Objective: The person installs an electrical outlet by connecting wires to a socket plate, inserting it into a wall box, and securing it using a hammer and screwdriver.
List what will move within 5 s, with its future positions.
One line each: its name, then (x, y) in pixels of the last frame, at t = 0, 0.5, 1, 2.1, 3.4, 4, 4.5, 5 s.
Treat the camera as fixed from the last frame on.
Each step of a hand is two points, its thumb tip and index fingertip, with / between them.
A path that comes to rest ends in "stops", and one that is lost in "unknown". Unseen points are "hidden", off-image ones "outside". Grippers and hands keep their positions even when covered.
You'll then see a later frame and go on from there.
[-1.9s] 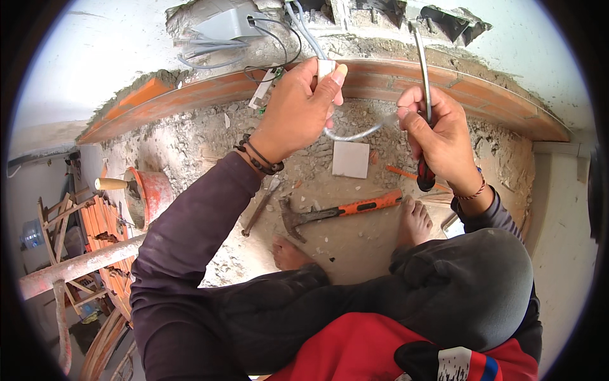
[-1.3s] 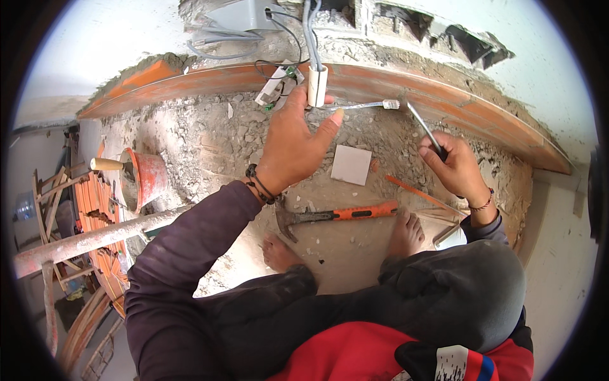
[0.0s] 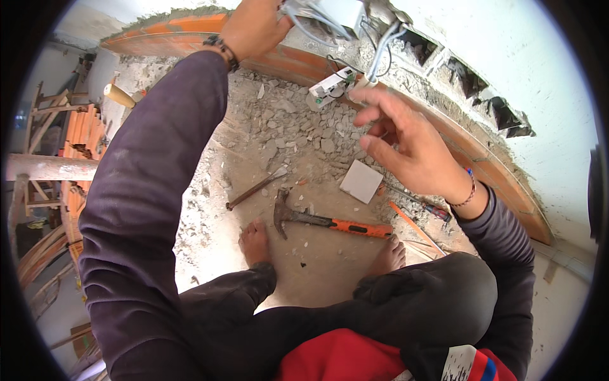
white socket plate with black wires: (332, 86) (332, 86) (332, 86) (315, 76) (290, 49) (285, 55) (284, 41) (263, 17)
left hand: (301, 4)/outside outside (298, 14)/outside (329, 62)/(329, 56) (287, 42)/(277, 32) (299, 40)/(304, 35) (303, 31)/(292, 24) (276, 18)/(264, 5)
right hand: (368, 140)/(360, 99) (380, 116)/(377, 91) (361, 110)/(377, 99) (385, 68)/(365, 82) (337, 30)/(348, 28) (323, 45)/(331, 42) (338, 52)/(339, 46) (338, 60)/(339, 53)

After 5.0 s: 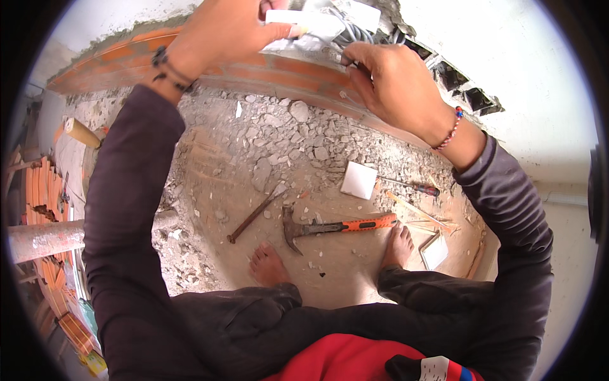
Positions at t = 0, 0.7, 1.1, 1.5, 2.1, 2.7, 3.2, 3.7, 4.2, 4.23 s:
white socket plate with black wires: (300, 24) (342, 139) (345, 105) stops
left hand: (293, 26)/(276, 12) (329, 162)/(316, 150) (322, 120)/(315, 108) (303, 42)/(288, 27) (307, 41)/(308, 28) (302, 41)/(303, 27) (313, 38)/(321, 16) (311, 43)/(317, 16) (302, 49)/(297, 34) (300, 49)/(291, 36)
right hand: (355, 70)/(353, 64) (383, 142)/(383, 133) (372, 44)/(373, 7) (369, 34)/(371, 3) (369, 32)/(372, 6) (370, 32)/(374, 9) (372, 37)/(380, 23) (381, 40)/(374, 17) (382, 35)/(370, 13) (384, 35)/(371, 14)

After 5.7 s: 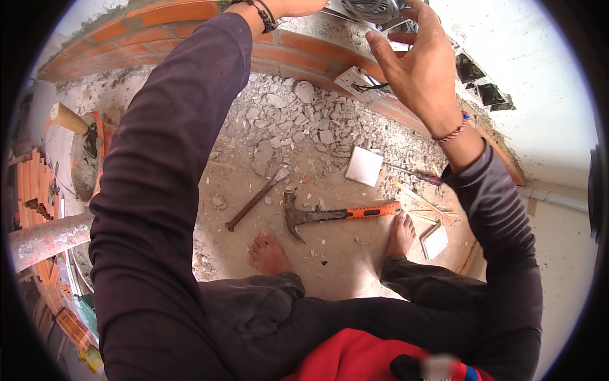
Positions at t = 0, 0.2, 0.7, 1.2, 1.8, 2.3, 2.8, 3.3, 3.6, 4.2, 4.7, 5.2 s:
white socket plate with black wires: (360, 86) (360, 86) (360, 86) (360, 86) (360, 86) (360, 86) (360, 86) (360, 86) (360, 86) (369, 105) (390, 108) (393, 104)
short white conduit with grey cable: (408, 86) (408, 86) (408, 86) (408, 86) (408, 86) (408, 86) (408, 86) (408, 86) (408, 86) (422, 86) (443, 80) (433, 93)
white electrical box with coiled grey cables: (366, 9) (363, 7) (352, 3) (362, 2) (363, 2) (362, 2) outside outside outside stops
right hand: (380, 33)/outside (368, 25)/(394, 1) (368, 13)/(368, 7) (378, 3)/(373, 6) (362, 19)/(367, 16) (361, 27)/(367, 15) (362, 13)/(371, 4) (366, 10)/outside (444, 48)/(438, 53) (421, 61)/(408, 61) (442, 52)/(419, 45) (425, 62)/(417, 61)

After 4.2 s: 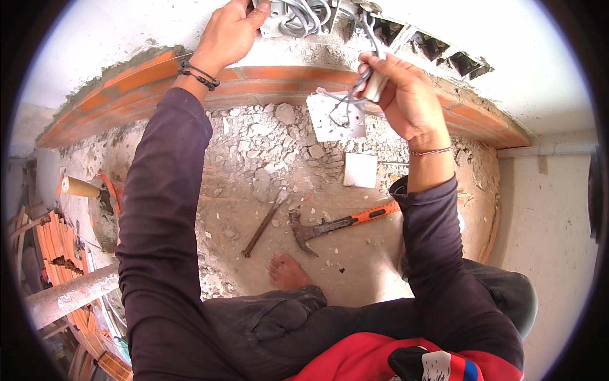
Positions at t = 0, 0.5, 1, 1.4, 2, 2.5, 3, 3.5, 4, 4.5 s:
white socket plate with black wires: (336, 116) (355, 114) (359, 108) (351, 103) (330, 90) stops
short white conduit with grey cable: (376, 84) (392, 71) (390, 86) (381, 90) (358, 86) stops
white electrical box with coiled grey cables: (296, 15) (294, 17) (294, 16) (297, 11) (301, 11) (299, 8) (312, 14) stops
left hand: (267, 4)/(265, 1) (262, 6)/(258, 16) (263, 8)/(261, 10) (261, 13)/outside (267, 4)/outside outside (271, 12)/outside (263, 9)/outside (270, 2)/outside (269, 9)/outside
right hand: (372, 56)/(360, 61) (388, 41)/(366, 41) (376, 56)/(370, 57) (369, 65)/(363, 63) (356, 48)/(370, 45) (328, 15)/(345, 24) (340, 24)/(355, 36) (336, 20)/(350, 30) (339, 18)/(353, 28) (335, 15)/(351, 26)

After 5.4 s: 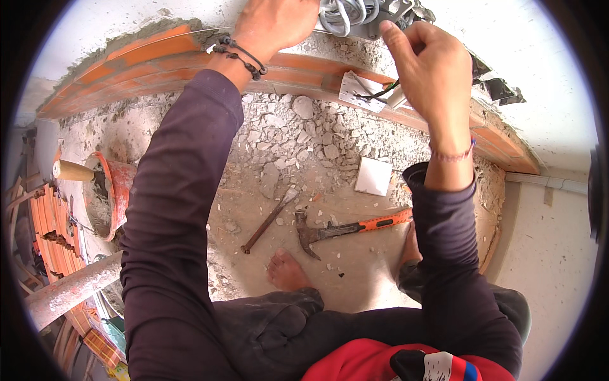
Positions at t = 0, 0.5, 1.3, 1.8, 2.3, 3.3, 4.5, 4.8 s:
white electrical box with coiled grey cables: (355, 11) (355, 7) (343, 5) (340, 5) (341, 7) (341, 1) outside outside
left hand: outside outside outside outside outside outside (272, 5)/(271, 5) (289, 2)/outside
right hand: (380, 26)/(401, 38) (366, 20)/(368, 4) (394, 13)/(402, 4) (387, 7)/outside (387, 8)/outside (388, 5)/outside stops

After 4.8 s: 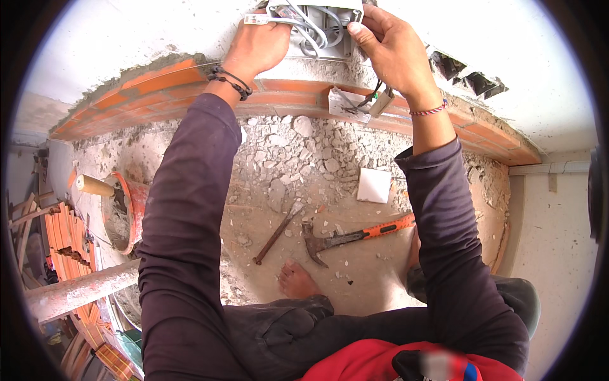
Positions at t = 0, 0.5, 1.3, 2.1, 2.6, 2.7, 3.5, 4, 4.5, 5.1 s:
white socket plate with black wires: (350, 106) (350, 106) (350, 106) (350, 106) (350, 106) (350, 106) (350, 106) (396, 147) (405, 149) (301, 85)
short white conduit with grey cable: (381, 104) (381, 104) (381, 104) (381, 104) (381, 104) (381, 104) (381, 104) (406, 93) (425, 71) (356, 12)
white electrical box with coiled grey cables: (315, 25) (318, 22) (328, 19) (328, 19) (328, 19) (328, 19) (328, 19) (328, 19) (328, 19) hidden
left hand: (270, 33)/(271, 29) (279, 20)/(291, 3) (288, 36)/(275, 23) (225, 70)/(232, 66) (221, 76)/(224, 75) (222, 75)/(223, 73) (372, 127)/(349, 91) (417, 118)/(409, 110) (438, 78)/(429, 86) (375, 15)/(347, 14)
right hand: (348, 23)/(351, 10) (348, 26)/(350, 17) (374, 49)/(370, 40) (283, 124)/(280, 127) (273, 128)/(273, 131) (273, 133)/(273, 135) (288, 233)/(289, 227) (463, 122)/(457, 125) (436, 130)/(407, 102) (421, 86)/(396, 79)

